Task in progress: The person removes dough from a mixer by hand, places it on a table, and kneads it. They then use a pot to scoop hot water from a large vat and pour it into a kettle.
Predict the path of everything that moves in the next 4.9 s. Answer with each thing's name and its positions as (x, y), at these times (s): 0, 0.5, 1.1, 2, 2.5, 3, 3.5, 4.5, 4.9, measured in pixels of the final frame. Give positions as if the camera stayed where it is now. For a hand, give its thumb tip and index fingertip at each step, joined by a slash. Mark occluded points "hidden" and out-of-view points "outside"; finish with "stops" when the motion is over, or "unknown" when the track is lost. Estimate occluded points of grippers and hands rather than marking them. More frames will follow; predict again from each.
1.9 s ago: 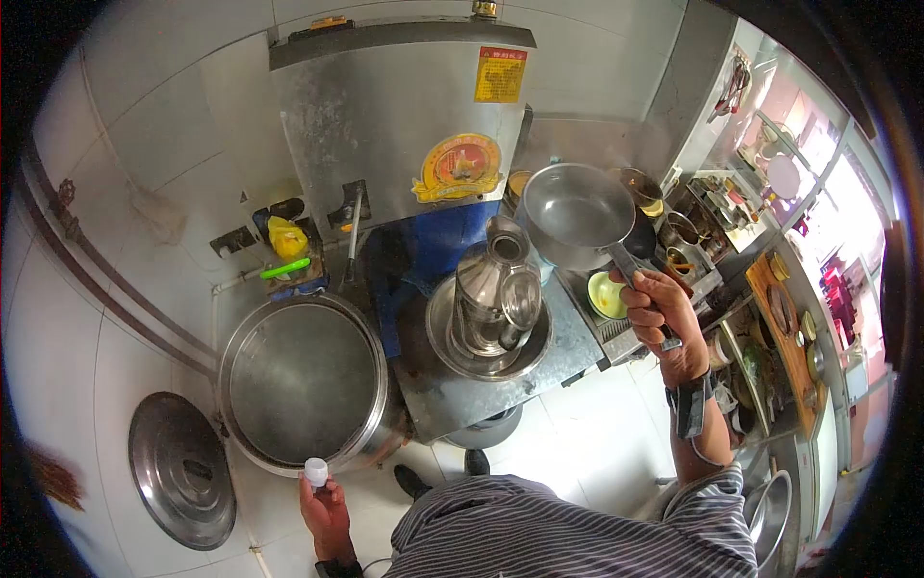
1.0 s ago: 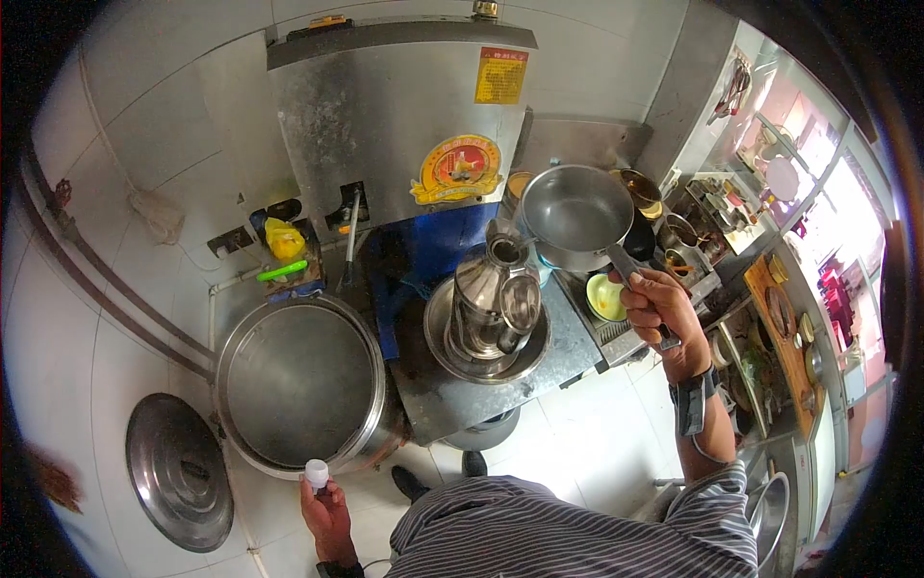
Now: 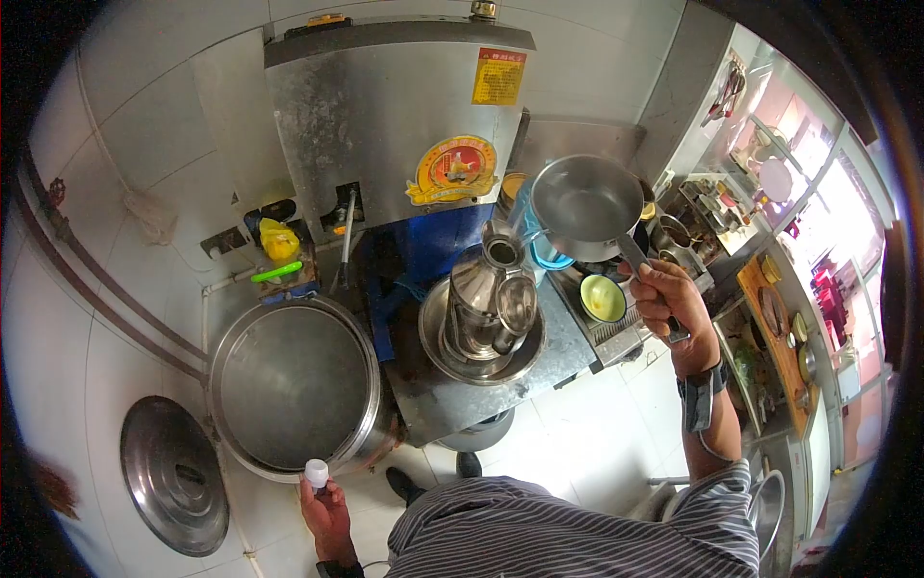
steel saucepan with long handle: (588, 207) (589, 202) (589, 194) (592, 180) (591, 170) (587, 162) (580, 157) (524, 193) (410, 301)
small white stopper cap: (316, 473) (316, 473) (315, 469) (315, 467) (316, 467) (315, 468) (314, 467) (311, 462) (278, 476)
left hand: (297, 476)/(314, 472) (297, 476)/(314, 472) (297, 472)/(314, 470) (297, 471)/(312, 466) (299, 471)/(312, 465) (297, 471)/(314, 467) (296, 471)/(312, 467) (293, 465)/(309, 462) (267, 484)/(276, 479)
right hand: (646, 262)/(627, 268) (646, 260)/(628, 265) (647, 255)/(630, 260) (648, 246)/(632, 250) (648, 242)/(633, 244) (640, 238)/(631, 241) (631, 244)/(622, 245) (584, 301)/(586, 280) (500, 382)/(481, 387)

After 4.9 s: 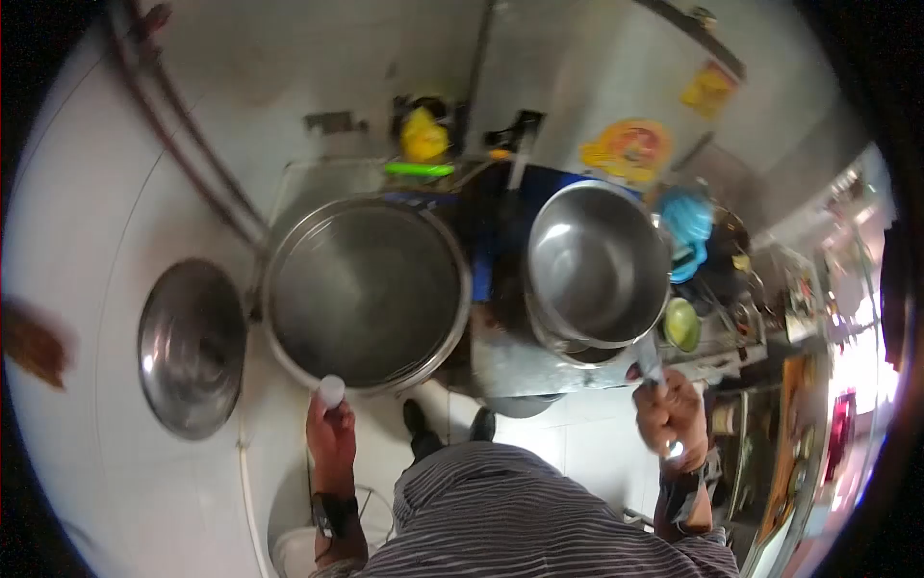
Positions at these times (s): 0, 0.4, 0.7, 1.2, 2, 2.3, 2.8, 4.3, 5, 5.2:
steel saucepan with long handle: (598, 264) (379, 275) (377, 260) (343, 298) (379, 281) (533, 285) (734, 250) (740, 254) (749, 246) (752, 243)
small white stopper cap: (331, 390) (272, 442) (258, 463) (251, 455) (287, 414) (328, 391) (375, 375) (378, 393) (380, 389) (380, 386)
left hand: (314, 395)/(326, 392) (258, 446)/(271, 441) (247, 470)/(256, 464) (239, 458)/(251, 454) (270, 416)/(284, 414) (309, 391)/(326, 392) (353, 374)/(374, 375) (355, 392)/(376, 394) (358, 388)/(377, 388) (359, 387)/(378, 387)
right hand: (659, 381)/(632, 377) (407, 326)/(414, 323) (401, 309)/(406, 299) (375, 322)/(374, 330) (459, 355)/(437, 358) (610, 394)/(578, 391) (765, 355)/(744, 345) (760, 329)/(746, 324) (770, 322)/(757, 315) (771, 321)/(759, 313)

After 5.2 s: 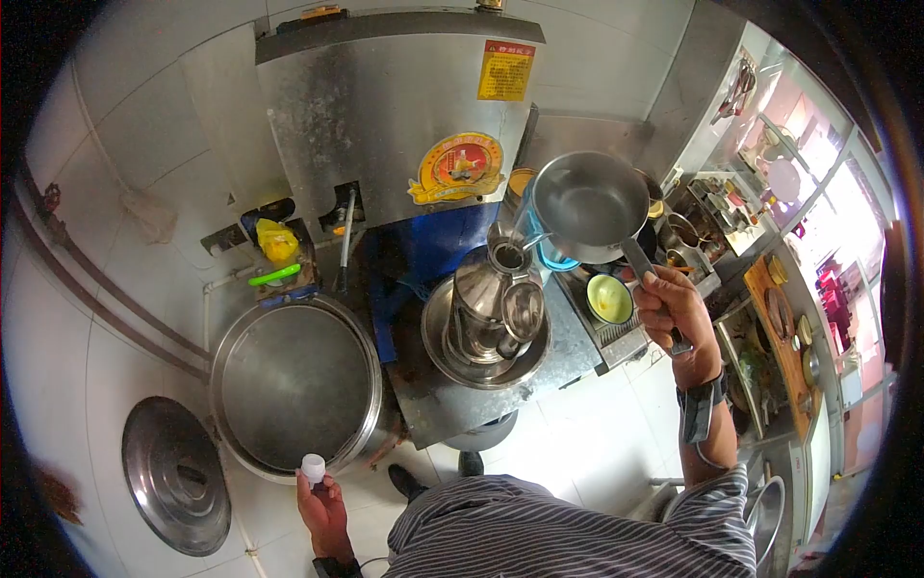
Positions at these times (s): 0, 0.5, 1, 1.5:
steel saucepan with long handle: (591, 205) (595, 199) (599, 193) (601, 187)
right hand: (650, 275)/(631, 274) (655, 267)/(636, 269) (658, 262)/(638, 264) (661, 258)/(641, 261)

